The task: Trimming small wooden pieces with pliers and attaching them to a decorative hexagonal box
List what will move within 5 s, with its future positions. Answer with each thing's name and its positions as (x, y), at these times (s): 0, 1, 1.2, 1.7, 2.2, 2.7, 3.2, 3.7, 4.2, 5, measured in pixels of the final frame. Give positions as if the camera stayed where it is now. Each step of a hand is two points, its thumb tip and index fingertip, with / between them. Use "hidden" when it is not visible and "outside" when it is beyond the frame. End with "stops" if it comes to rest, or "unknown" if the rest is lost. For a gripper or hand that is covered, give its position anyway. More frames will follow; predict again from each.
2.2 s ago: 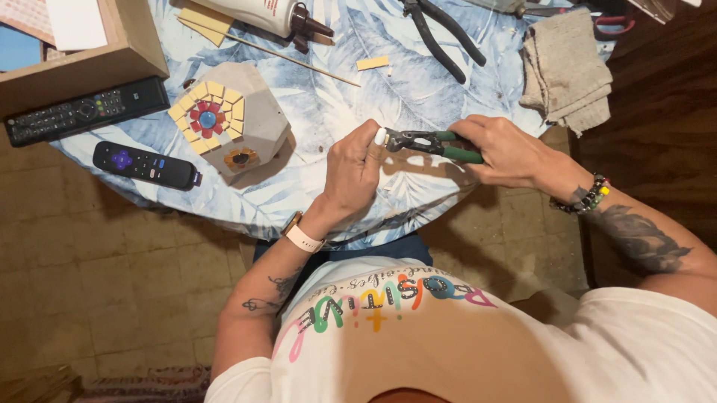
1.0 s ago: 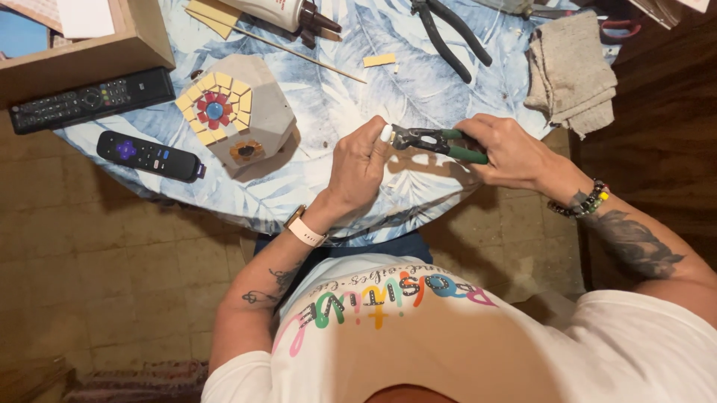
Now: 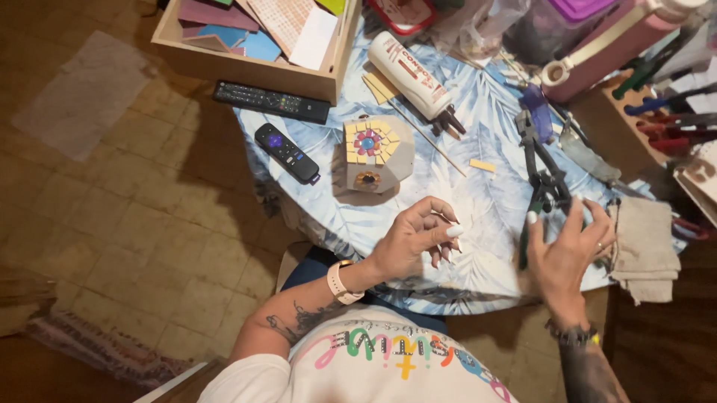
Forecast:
small yellow tile piece: (460, 233) (452, 235) (448, 239) (423, 216) (413, 222) (413, 225) (412, 227) (411, 226) (410, 227) (386, 162)
left hand: (454, 231)/(451, 223) (446, 238)/(454, 239) (444, 243)/(450, 244) (419, 214)/(431, 219) (409, 220)/(421, 225) (410, 222)/(419, 226) (410, 224)/(419, 226) (407, 222)/(416, 225) (407, 224)/(416, 226) (346, 234)/(356, 205)
right hand: (538, 215)/(572, 195) (447, 242)/(449, 240) (440, 246)/(445, 240) (423, 233)/(440, 209) (416, 231)/(426, 219) (417, 227)/(424, 220) (416, 226)/(422, 223) (405, 231)/(413, 225) (405, 232)/(410, 226) (384, 163)/(391, 157)

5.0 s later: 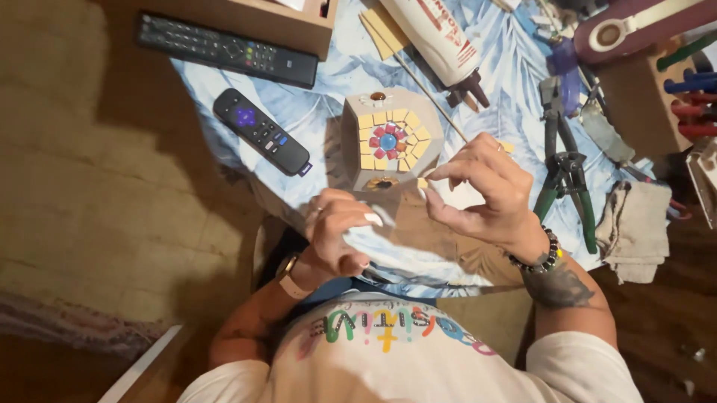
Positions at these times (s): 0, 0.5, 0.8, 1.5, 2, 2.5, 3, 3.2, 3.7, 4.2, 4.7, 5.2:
green-handled cutting pliers: (567, 181) (567, 181) (567, 181) (567, 181) (567, 181) (567, 181) (567, 181) (567, 181) (573, 189) (576, 127) (559, 144) (559, 144)
small yellow tile piece: (422, 182) (389, 167) (390, 164) (388, 163) (389, 162) (392, 163) hidden hidden hidden hidden hidden hidden
folded beige cloth: (636, 229) (636, 229) (636, 229) (636, 229) (636, 229) (636, 229) (636, 229) (636, 229) (636, 229) (636, 229) (644, 227) (442, 250)
left hand: (366, 270)/(370, 222) (351, 247)/(356, 200) (347, 245)/(354, 199) (341, 245)/(351, 199) (340, 244)/(350, 198) (337, 243)/(349, 197) (424, 293)/(399, 264) (468, 306)/(463, 283) (516, 265)/(520, 255) (516, 147)/(533, 133) (550, 347)/(557, 317) (455, 384)/(471, 372)
right hand: (419, 183)/(431, 178) (387, 168)/(398, 162) (386, 166)/(399, 160) (384, 165)/(395, 158) (387, 165)/(398, 156) (392, 171)/(404, 158) (613, 228)/(624, 223) (626, 265)/(641, 262) (549, 223)/(559, 239) (569, 155)/(580, 169) (634, 233)/(660, 211) (440, 279)/(436, 260)

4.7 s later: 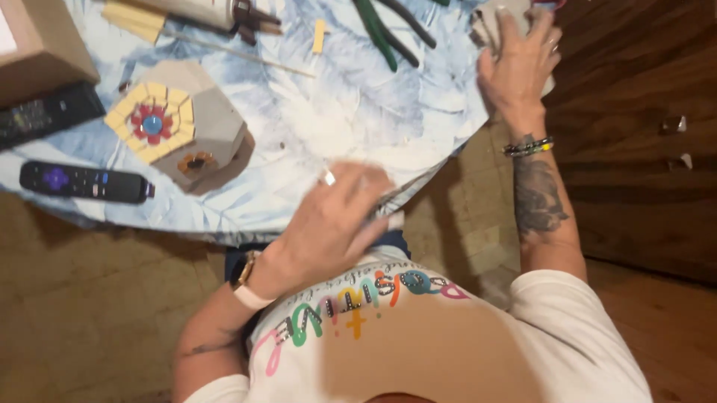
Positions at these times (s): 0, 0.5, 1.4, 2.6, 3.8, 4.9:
folded beige cloth: (510, 39) (305, 183) (495, 23) (424, 49) stops
left hand: (393, 217)/(390, 186) (335, 298)/(344, 279) (307, 284)/(306, 269) (163, 228)/(160, 197) (159, 219)/(152, 191) (157, 215)/(155, 191)
right hand: (490, 52)/(500, 14) (312, 211)/(285, 197) (463, 53)/(481, 10) (183, 140)/(189, 113) (180, 142)/(191, 108) (177, 147)/(188, 147)

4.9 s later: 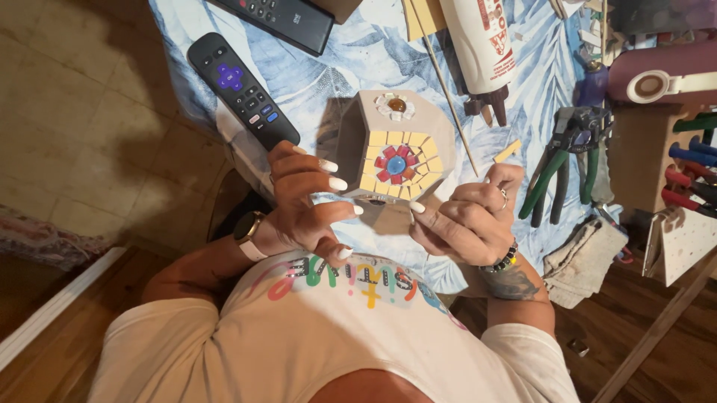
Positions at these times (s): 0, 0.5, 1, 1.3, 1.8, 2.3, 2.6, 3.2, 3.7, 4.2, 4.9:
left hand: (351, 256)/(349, 215) (348, 255)/(348, 215) (348, 259)/(348, 214) (327, 249)/(323, 192) (317, 230)/(312, 164) (322, 222)/(318, 163) (319, 232)/(322, 172) stops
right hand: (411, 214)/(413, 215) (413, 214)/(413, 214) (415, 223)/(418, 218) (428, 285)/(434, 277) (373, 301)/(374, 305) (439, 241)/(451, 229) (440, 202)/(438, 183) (426, 195)/(418, 182) (428, 198)/(419, 183) (431, 193)/(420, 183) (435, 191)/(419, 182)

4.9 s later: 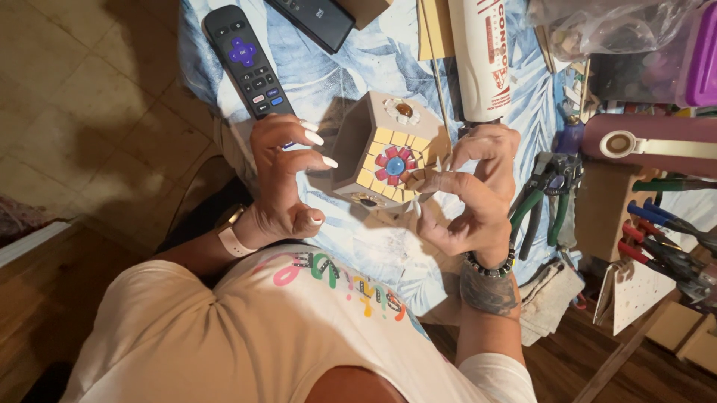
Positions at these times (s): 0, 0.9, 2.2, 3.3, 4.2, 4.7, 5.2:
white glue bottle: (479, 59) (479, 59) (479, 59) (479, 59) (479, 59) (536, 51) (543, 65)
left hand: (311, 215)/(327, 161) (310, 214)/(327, 162) (304, 219)/(321, 160) (308, 217)/(328, 167) (309, 215)/(330, 167) (310, 213)/(331, 164) (336, 218)/(353, 154)
right hand: (431, 195)/(417, 182) (426, 197)/(413, 184) (516, 180)/(525, 171) (510, 177)/(514, 166) (480, 99)/(535, 60) (524, 107)/(565, 74) (442, 225)/(450, 100)

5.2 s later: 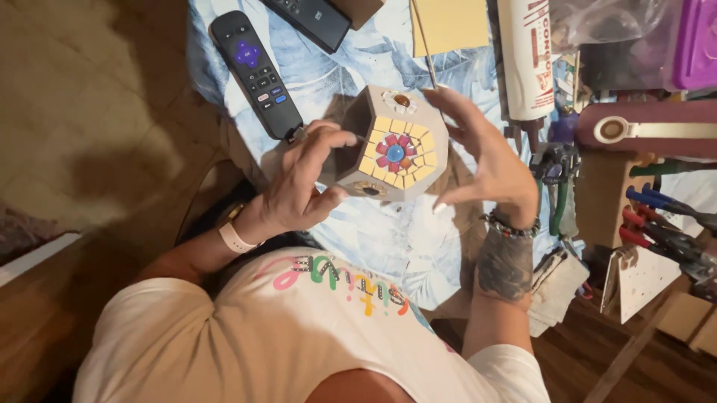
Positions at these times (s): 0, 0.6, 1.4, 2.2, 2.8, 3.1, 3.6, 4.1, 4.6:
faceted gray box with mosaic flowers: (391, 143) (395, 161) (395, 90) stops
narrow yellow strip: (489, 173) (489, 173) (489, 173) (489, 173) (489, 173) (489, 173) (489, 173) (504, 172) (521, 172)
thin wooden skewer: (431, 73) (431, 73) (431, 73) (431, 73) (431, 73) (431, 73) (431, 73) (449, 99) (495, 121)
left hand: (336, 199)/(350, 142) (339, 222)/(361, 165) (376, 30)/(408, 32) (357, 34)/(385, 54) (347, 45)/(370, 70) (342, 44)/(364, 72) (276, 40)/outside (321, 282)/(347, 218) (378, 289)/(387, 259)
right hand: (439, 206)/(440, 87) (401, 221)/(425, 107) (357, 147)/(440, 86) (359, 149)/(459, 84) (358, 147)/(450, 85) (354, 148)/(445, 86) (370, 164)/(462, 105) (461, 168)/(473, 171) (502, 177)/(510, 183)

